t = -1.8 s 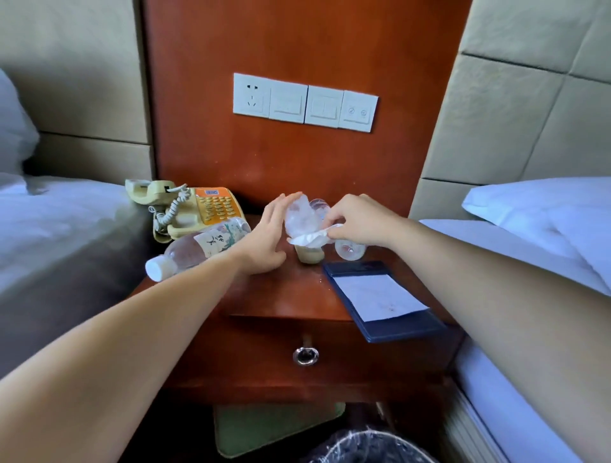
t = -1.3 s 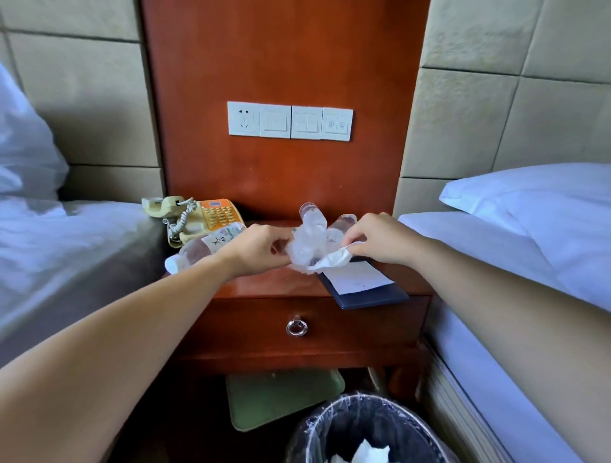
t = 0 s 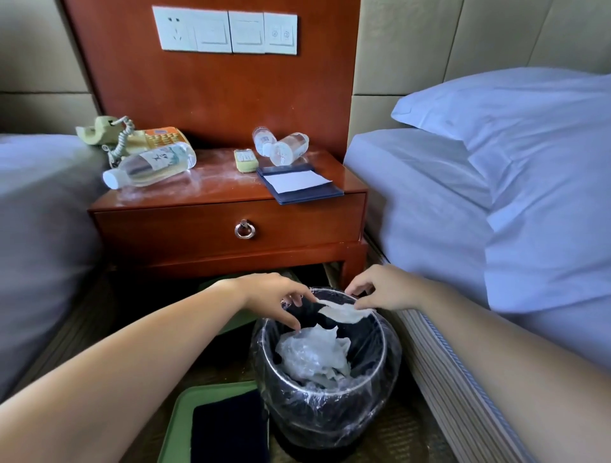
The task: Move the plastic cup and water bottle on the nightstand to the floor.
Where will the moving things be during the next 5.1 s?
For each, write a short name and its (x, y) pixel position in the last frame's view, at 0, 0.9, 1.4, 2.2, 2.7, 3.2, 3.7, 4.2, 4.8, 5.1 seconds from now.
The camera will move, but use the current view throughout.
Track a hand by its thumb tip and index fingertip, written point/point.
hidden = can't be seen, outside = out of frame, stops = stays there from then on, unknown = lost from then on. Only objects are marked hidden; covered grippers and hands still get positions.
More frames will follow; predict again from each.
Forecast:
white tissue: (344, 311) (331, 334) stops
clear water bottle with white cap: (151, 165) (151, 165) (161, 158) (159, 147) (181, 173) (179, 257) (182, 318) (196, 318) (203, 320) (204, 319)
left hand: (303, 326)/(319, 301) (282, 224)/(287, 221) (185, 168)/(152, 143) (120, 115)/(112, 111) (153, 106)/(152, 94) (160, 215)/(159, 203) (190, 361)/(181, 341) (196, 349)/(187, 334) (206, 351)/(196, 342) (206, 350)/(195, 340)
right hand: (351, 308)/(343, 297) (303, 204)/(300, 211) (258, 172)/(250, 162) (183, 176)/(188, 136) (155, 166)/(183, 147) (158, 256)/(175, 239) (161, 328)/(175, 302) (182, 326)/(198, 302) (199, 329)/(205, 306) (198, 329)/(205, 305)

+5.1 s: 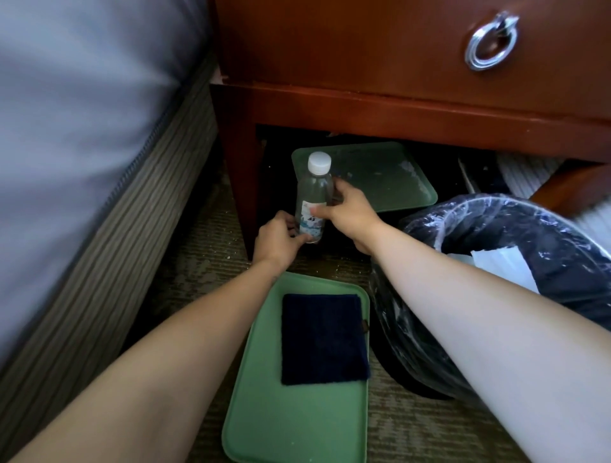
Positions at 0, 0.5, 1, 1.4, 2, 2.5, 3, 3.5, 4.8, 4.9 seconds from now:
black trash can with clear liner: (496, 288) (496, 288) (474, 298) (475, 297) (516, 304) (522, 290) stops
green plastic tray: (301, 368) (301, 368) (301, 368) (301, 368) (301, 368) (301, 368) (301, 368) (304, 369) (234, 363) (234, 363)
folded dark blue cloth: (324, 338) (324, 338) (324, 338) (324, 338) (324, 338) (324, 338) (324, 338) (323, 338) (252, 325) (252, 325)
left hand: (310, 238)/(296, 222) (305, 219)/(287, 192) (459, 210)/(423, 215) (433, 262)/(437, 256) (500, 275)/(496, 261) (478, 258)/(438, 233) (304, 281)/(296, 272) (277, 316)/(268, 307) (322, 213)/(301, 186) (326, 217)/(305, 189)
right hand: (311, 211)/(319, 181) (346, 207)/(356, 182) (536, 221)/(514, 200) outside/(610, 246) outside (558, 225)/(535, 217) (350, 307)/(355, 293) (341, 345)/(351, 338) (309, 174)/(317, 161) (315, 180)/(323, 167)

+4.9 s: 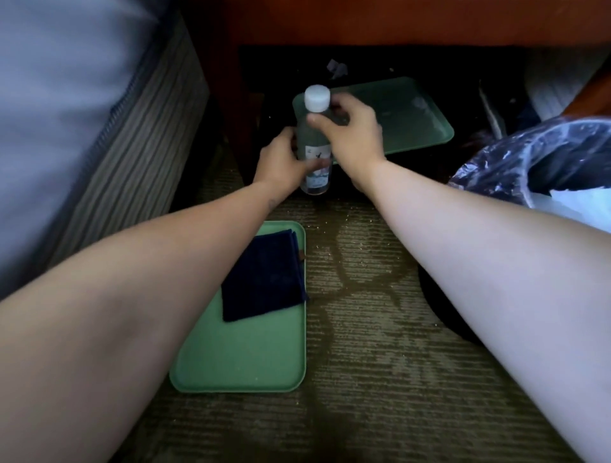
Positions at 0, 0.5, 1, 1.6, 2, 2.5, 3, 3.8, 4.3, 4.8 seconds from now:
clear water bottle with white cap: (315, 142) (337, 208) (328, 220) stops
left hand: (328, 158)/(304, 131) (344, 227)/(330, 200) (336, 237)/(321, 209) (334, 182)/(315, 135) outside outside outside outside unknown
right hand: (311, 114)/(319, 101) (332, 183)/(341, 168) (323, 204)/(331, 182) (326, 165)/(334, 120) outside outside outside unknown

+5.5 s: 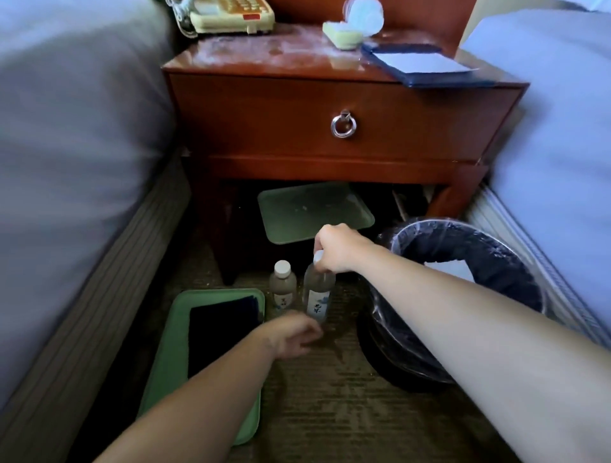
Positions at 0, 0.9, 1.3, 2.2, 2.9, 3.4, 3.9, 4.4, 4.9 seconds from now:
clear water bottle with white cap: (363, 16) (363, 16) (363, 16) (363, 16) (364, 15) outside outside (371, 42) (350, 220)
left hand: (320, 335)/(327, 323) (316, 337)/(309, 310) (318, 333)/(324, 320) outside (331, 8)/outside outside outside (383, 68)/(387, 49) (347, 273)/(357, 267)
right hand: (319, 266)/(318, 258) (308, 276)/(306, 261) (304, 265)/(302, 243) (378, 14)/outside (371, 23)/(375, 8) outside outside outside (338, 178)/(359, 166)

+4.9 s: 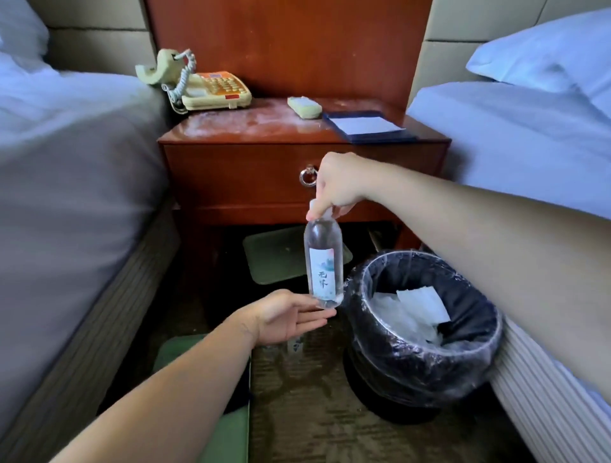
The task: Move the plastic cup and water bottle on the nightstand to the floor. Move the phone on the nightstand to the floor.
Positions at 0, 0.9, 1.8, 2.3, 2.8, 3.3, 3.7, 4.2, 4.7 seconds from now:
clear water bottle with white cap: (324, 256) (320, 334) (317, 341) stops
left hand: (322, 303)/(333, 298) (319, 385)/(318, 361) (266, 281)/(271, 287) (252, 297)/(272, 276) (249, 280)/(258, 259) (258, 276)/(265, 252) (256, 268)/(264, 243) (251, 264)/(262, 231) (317, 129)/(326, 113)
right hand: (305, 220)/(322, 210) (317, 304)/(321, 303) (297, 281)/(302, 283) (314, 289)/(304, 272) (310, 282)/(302, 260) (313, 271)/(303, 250) (314, 271)/(303, 249) (324, 254)/(311, 223) (372, 116)/(355, 106)

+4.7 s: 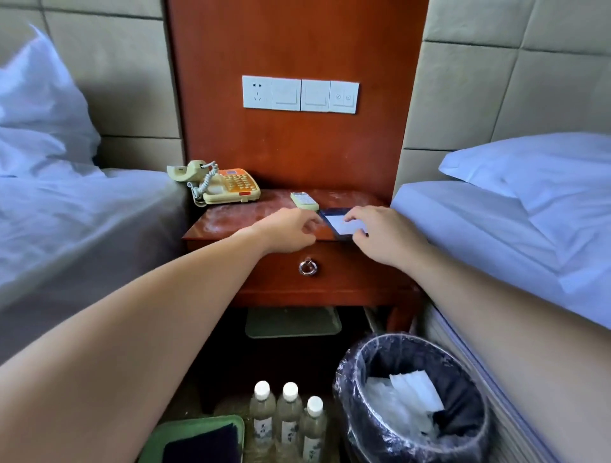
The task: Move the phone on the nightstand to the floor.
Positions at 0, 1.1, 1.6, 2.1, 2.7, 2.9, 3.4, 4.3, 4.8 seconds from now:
dark blue notepad holder with white paper: (347, 223) (363, 224) (341, 231) (294, 310) outside outside outside outside hidden
left hand: (314, 235)/(322, 220) (341, 210)/(337, 213) (321, 229)/(319, 231) (272, 320)/(270, 300) outside outside outside (255, 309)/(253, 279) (297, 187)/(294, 197)
right hand: (358, 228)/(345, 217) (394, 217)/(394, 227) (360, 236)/(363, 236) (325, 327)/(321, 310) outside outside outside (280, 341)/(262, 319) (325, 207)/(324, 194)

